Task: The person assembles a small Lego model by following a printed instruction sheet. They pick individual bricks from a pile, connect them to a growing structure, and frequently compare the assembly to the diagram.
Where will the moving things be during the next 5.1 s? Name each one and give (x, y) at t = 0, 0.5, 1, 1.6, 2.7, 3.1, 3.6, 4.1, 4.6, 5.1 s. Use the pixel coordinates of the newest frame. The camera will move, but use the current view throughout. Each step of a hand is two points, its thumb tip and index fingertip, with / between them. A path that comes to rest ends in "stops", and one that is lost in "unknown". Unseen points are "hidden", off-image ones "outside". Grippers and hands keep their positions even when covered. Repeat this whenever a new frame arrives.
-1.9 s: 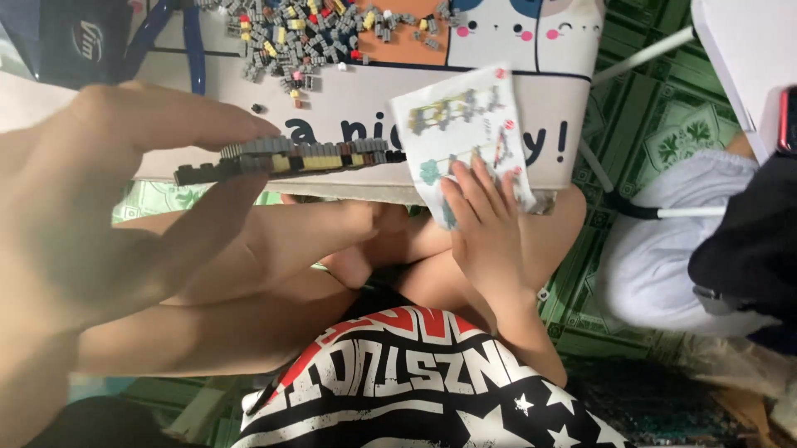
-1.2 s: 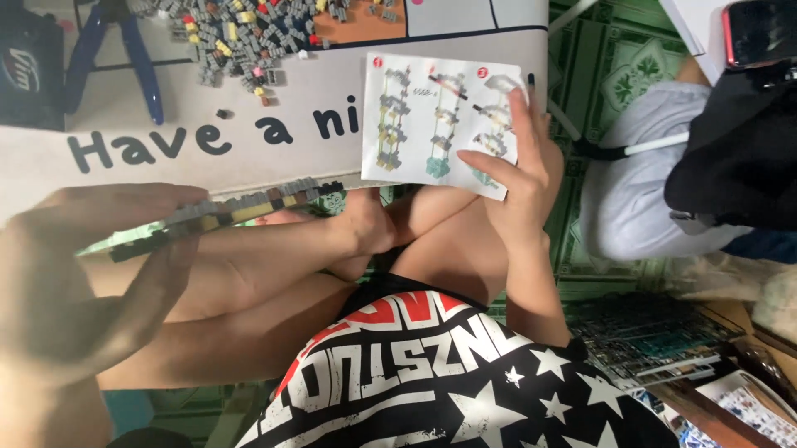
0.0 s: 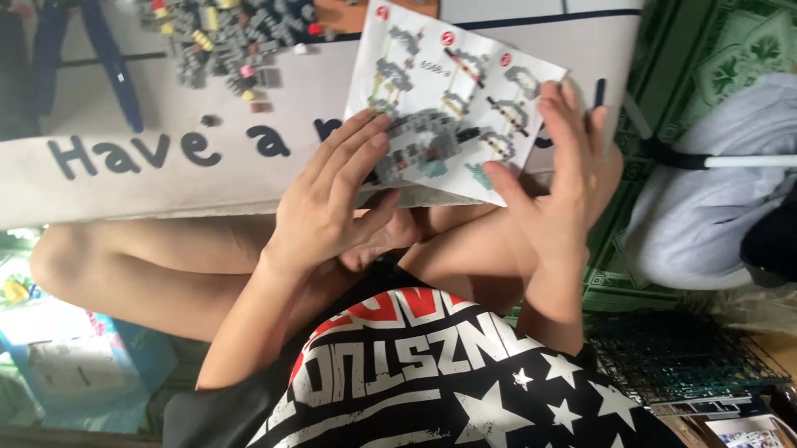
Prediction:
grey, yellow and black brick assembly: (420, 142) (419, 143) (427, 153) (434, 152) (395, 166) (400, 169) (398, 179) (421, 154) (427, 147) (430, 158)
printed instruction sheet: (451, 102) (446, 108) (449, 121) (449, 121) (449, 121) (449, 121) (438, 122) (428, 124) stops
left hand: (399, 188)/(383, 137) (397, 180)/(385, 133) (399, 190)/(397, 154) (406, 186)/(402, 143) (358, 189)/(346, 147) (368, 180)/(336, 166) (360, 182)/(342, 166) (382, 156)/(363, 146) (382, 153)/(368, 138) (385, 158)/(374, 139)
right hand: (483, 158)/(540, 102) (534, 205)/(541, 197) (363, 244)/(366, 228) (374, 245)/(384, 241) (423, 175)/(430, 152) (449, 197)/(462, 179) (454, 179)/(457, 173) (444, 197)/(448, 176) (489, 184)/(496, 166) (464, 176)/(497, 150)

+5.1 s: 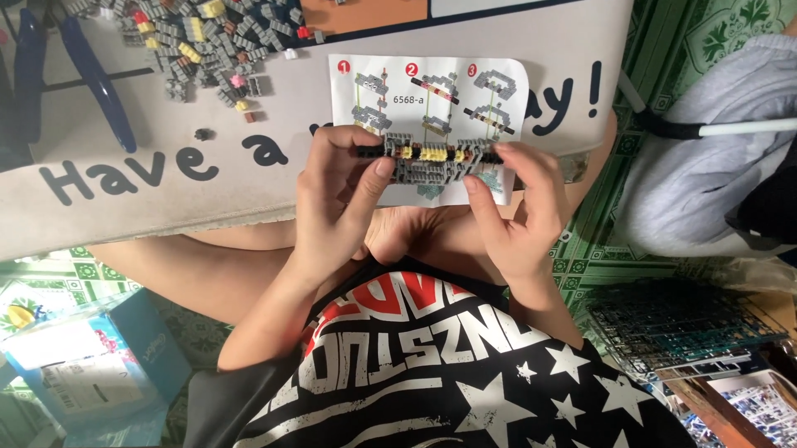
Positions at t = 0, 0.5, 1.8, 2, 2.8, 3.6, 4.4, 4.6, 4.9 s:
grey, yellow and black brick assembly: (431, 158) (442, 171) (437, 168) (439, 176) (440, 178) (442, 176) stops
left hand: (386, 161)/(373, 142) (407, 186)/(391, 165) (406, 182)/(383, 167) (407, 188)/(383, 174) (412, 180)/(390, 163) (414, 177)/(392, 162) (414, 174)/(391, 159) stops
right hand: (466, 174)/(499, 147) (466, 180)/(492, 167) (463, 180)/(490, 172) (460, 184)/(487, 177) (470, 195)/(482, 178) (469, 190)/(484, 177) (476, 191)/(485, 177) stops

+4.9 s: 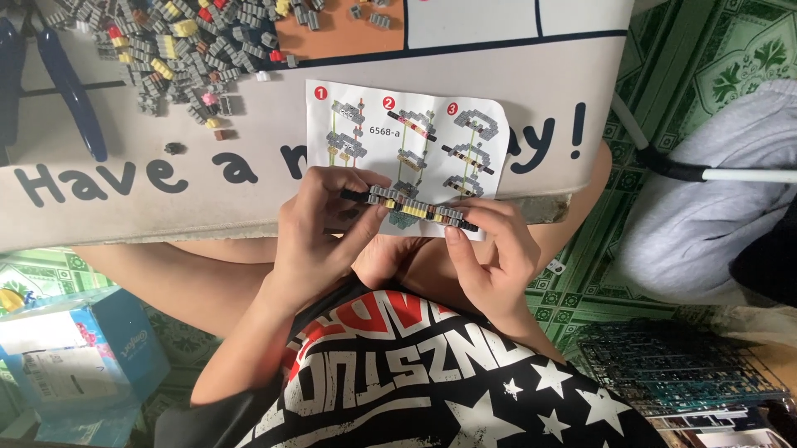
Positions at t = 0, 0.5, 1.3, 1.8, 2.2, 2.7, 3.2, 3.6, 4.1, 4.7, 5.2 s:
grey, yellow and black brick assembly: (415, 208) (417, 205) (408, 213) (357, 224) (347, 218) (345, 223) (347, 232) (339, 240) (332, 260) (297, 252) (288, 233)
printed instruction sheet: (406, 159) (406, 159) (394, 163) (344, 172) (330, 177) (327, 182) (326, 188) (322, 187) (311, 190) (297, 203) (288, 200)
left hand: (385, 204)/(361, 189) (387, 205)/(362, 185) (369, 217)/(357, 201) (315, 226)/(298, 212) (307, 228)/(293, 207) (308, 232)/(293, 212) (307, 241)/(295, 224) (303, 250)/(288, 238) (294, 256)/(287, 247) (264, 254)/(250, 233) (254, 233)/(234, 216)
right hand: (449, 224)/(458, 214) (450, 221)/(459, 213) (444, 222)/(452, 212) (399, 230)/(396, 212) (382, 227)/(379, 209) (381, 228)/(380, 211) (380, 234)/(377, 216) (372, 241)/(368, 221) (365, 253)/(358, 237) (396, 243)/(392, 234) (412, 225)/(401, 211)

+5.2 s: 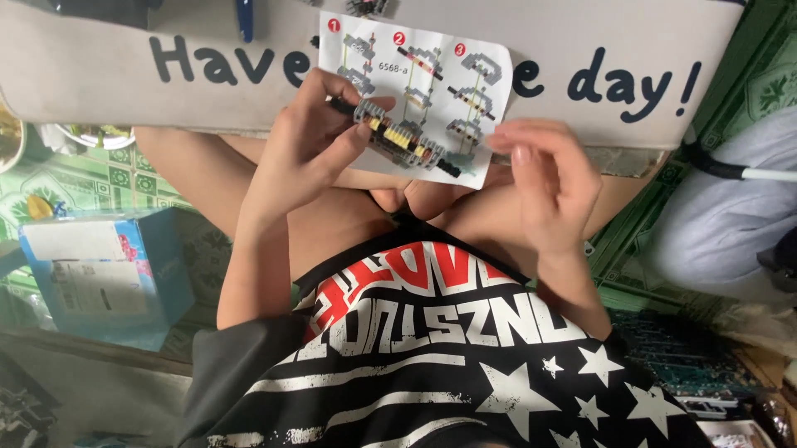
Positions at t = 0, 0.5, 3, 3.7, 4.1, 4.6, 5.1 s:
grey, yellow and black brick assembly: (397, 137) hidden outside outside outside outside outside
printed instruction sheet: (413, 97) (420, 158) stops
left hand: (364, 132)/(354, 109) outside outside outside outside outside outside
right hand: (513, 149)/(507, 132) outside outside outside outside outside outside

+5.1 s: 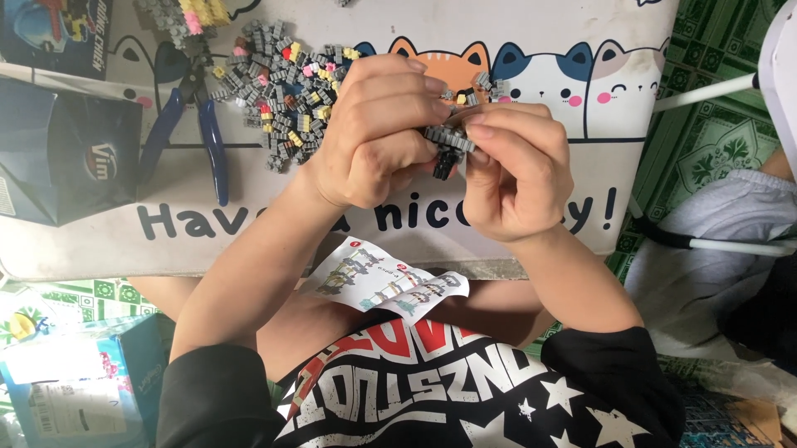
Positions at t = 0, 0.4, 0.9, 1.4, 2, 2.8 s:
left hand: (448, 139)/(424, 143) (448, 140)/(427, 142) (451, 135)/(431, 140) (451, 131)/(424, 129) (438, 119)/(411, 102) (437, 115)/(416, 93)
right hand: (472, 144)/(478, 130) (468, 140)/(469, 129) (464, 132)/(463, 130) (461, 121)/(455, 118) (464, 122)/(454, 99) (452, 131)/(456, 97)

